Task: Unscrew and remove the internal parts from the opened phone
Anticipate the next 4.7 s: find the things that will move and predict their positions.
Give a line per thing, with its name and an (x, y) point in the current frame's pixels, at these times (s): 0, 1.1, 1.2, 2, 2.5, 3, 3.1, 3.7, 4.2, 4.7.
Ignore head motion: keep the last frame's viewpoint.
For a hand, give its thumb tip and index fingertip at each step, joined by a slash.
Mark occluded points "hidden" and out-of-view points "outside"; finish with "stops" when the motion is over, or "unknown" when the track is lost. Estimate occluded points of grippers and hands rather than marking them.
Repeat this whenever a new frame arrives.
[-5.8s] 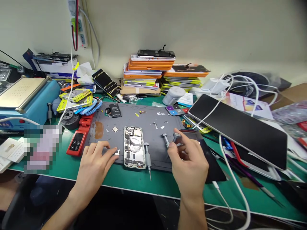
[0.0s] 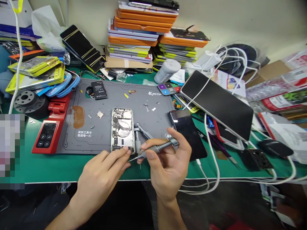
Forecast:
gray precision screwdriver: (156, 148) (148, 146) (147, 148) (143, 151) (148, 146) (144, 149) (142, 148) (119, 141) (146, 142) (142, 145)
left hand: (127, 162)/(130, 151) (124, 161)/(129, 151) (124, 161)/(129, 151) (92, 160)/(97, 154) (79, 143)/(87, 141) (81, 143)/(85, 141) (80, 142)/(85, 140) (77, 144)/(82, 140) (122, 161)/(126, 152) (120, 166)/(128, 165)
right hand: (148, 148)/(171, 129) (150, 148)/(159, 140) (150, 148)/(158, 141) (146, 151)/(148, 146) (149, 150)/(156, 135) (140, 149)/(153, 135) (131, 150)/(140, 138) (120, 145)/(126, 129) (145, 144)/(160, 121) (143, 147)/(148, 125)

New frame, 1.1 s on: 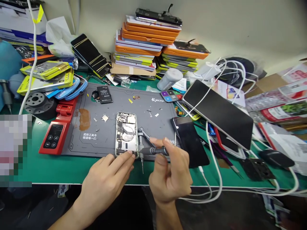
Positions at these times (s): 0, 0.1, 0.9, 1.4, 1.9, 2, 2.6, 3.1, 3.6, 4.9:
gray precision screwdriver: (153, 151) (153, 153) (149, 155) (153, 151) (149, 153) (148, 152) (126, 145) (151, 146) (147, 150) (147, 151)
left hand: (128, 165)/(134, 155) (128, 165)/(133, 155) (98, 162)/(103, 156) (85, 145)/(92, 143) (86, 144)/(90, 143) (86, 144)/(90, 142) (83, 146)/(88, 141) (128, 165)/(131, 155) (126, 170)/(134, 168) (126, 172)/(134, 173)
right hand: (155, 153)/(166, 144) (156, 153)/(166, 145) (151, 155)/(155, 150) (154, 155)/(161, 140) (144, 153)/(159, 140) (137, 154)/(146, 142) (126, 148)/(133, 132) (151, 148)/(165, 127) (149, 151)/(154, 130) (147, 152)/(152, 131)

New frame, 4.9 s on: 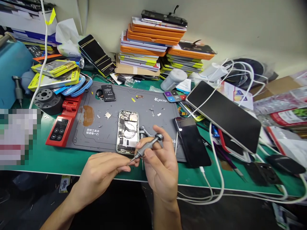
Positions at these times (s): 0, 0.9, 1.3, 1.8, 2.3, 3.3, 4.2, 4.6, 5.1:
gray precision screwdriver: (147, 146) (147, 148) (148, 147) (148, 148) (168, 142) (138, 146) (136, 148) (146, 149) (119, 147)
left hand: (127, 165)/(134, 166) (129, 170)/(136, 168) (128, 169)/(137, 168) (128, 170)/(137, 169) (133, 163)/(133, 152) (128, 159)/(129, 151) (88, 139)/(93, 137) (87, 138)/(89, 140) (80, 146)/(81, 164)
right hand: (148, 148)/(153, 128) (149, 148)/(154, 128) (150, 147)/(153, 127) (149, 147)/(153, 127) (158, 145)/(193, 129) (139, 151)/(144, 140) (137, 149)/(143, 141) (135, 148)/(150, 143) (113, 150)/(115, 145)

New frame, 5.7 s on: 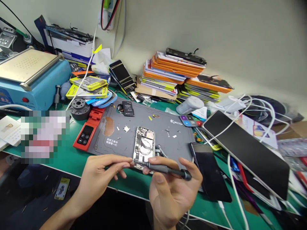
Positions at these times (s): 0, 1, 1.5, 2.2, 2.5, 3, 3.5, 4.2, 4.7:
gray precision screwdriver: (164, 169) (156, 164) (156, 164) (163, 167) (193, 168) (174, 171) (169, 170) (178, 166) hidden
left hand: (126, 163)/(133, 162) (126, 168)/(132, 169) (128, 172)/(133, 173) (127, 170)/(134, 173) (125, 165)/(132, 167) (125, 164)/(129, 171) (125, 163)/(127, 173) (116, 156)/(108, 176) (130, 163)/(128, 173)
right hand: (159, 170)/(182, 162) (154, 163)/(164, 148) (154, 163)/(162, 145) (169, 164)/(172, 146) (184, 165)/(212, 157) (160, 170)/(189, 165) (168, 176)/(181, 165) (177, 170)/(187, 161) unknown

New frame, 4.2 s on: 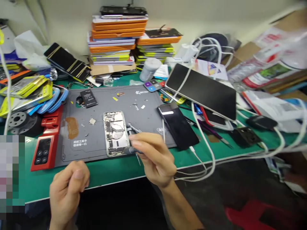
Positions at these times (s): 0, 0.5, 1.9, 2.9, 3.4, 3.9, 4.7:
gray precision screwdriver: (134, 149) hidden (146, 151) (155, 148) (143, 151) (138, 152) (142, 156)
left hand: (80, 166)/(79, 189) (92, 168)/(95, 178) (117, 167)/(125, 164) (114, 163)/(121, 165) (112, 163)/(115, 173) (113, 164)/(116, 174) (109, 168)/(113, 175)

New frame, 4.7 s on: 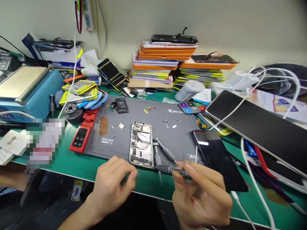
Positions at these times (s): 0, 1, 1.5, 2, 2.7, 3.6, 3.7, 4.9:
gray precision screwdriver: (170, 170) (178, 160) (179, 161) (177, 160) (178, 158) (143, 164) stops
square silver shield plate: (121, 126) (120, 126) (133, 153) (135, 151) (135, 152) (135, 149) stops
left hand: (132, 169)/(134, 177) (121, 126)/(119, 125) (130, 155)/(132, 151) (134, 152)/(131, 149) (128, 159)/(135, 153) (129, 156)/(134, 151) stops
right hand: (172, 169)/(189, 170) (170, 165)/(193, 151) (170, 165)/(192, 151) (169, 164)/(189, 149) (177, 164)/(197, 147) (153, 156)/(138, 148) (152, 155)/(138, 148) (151, 155)/(139, 149)

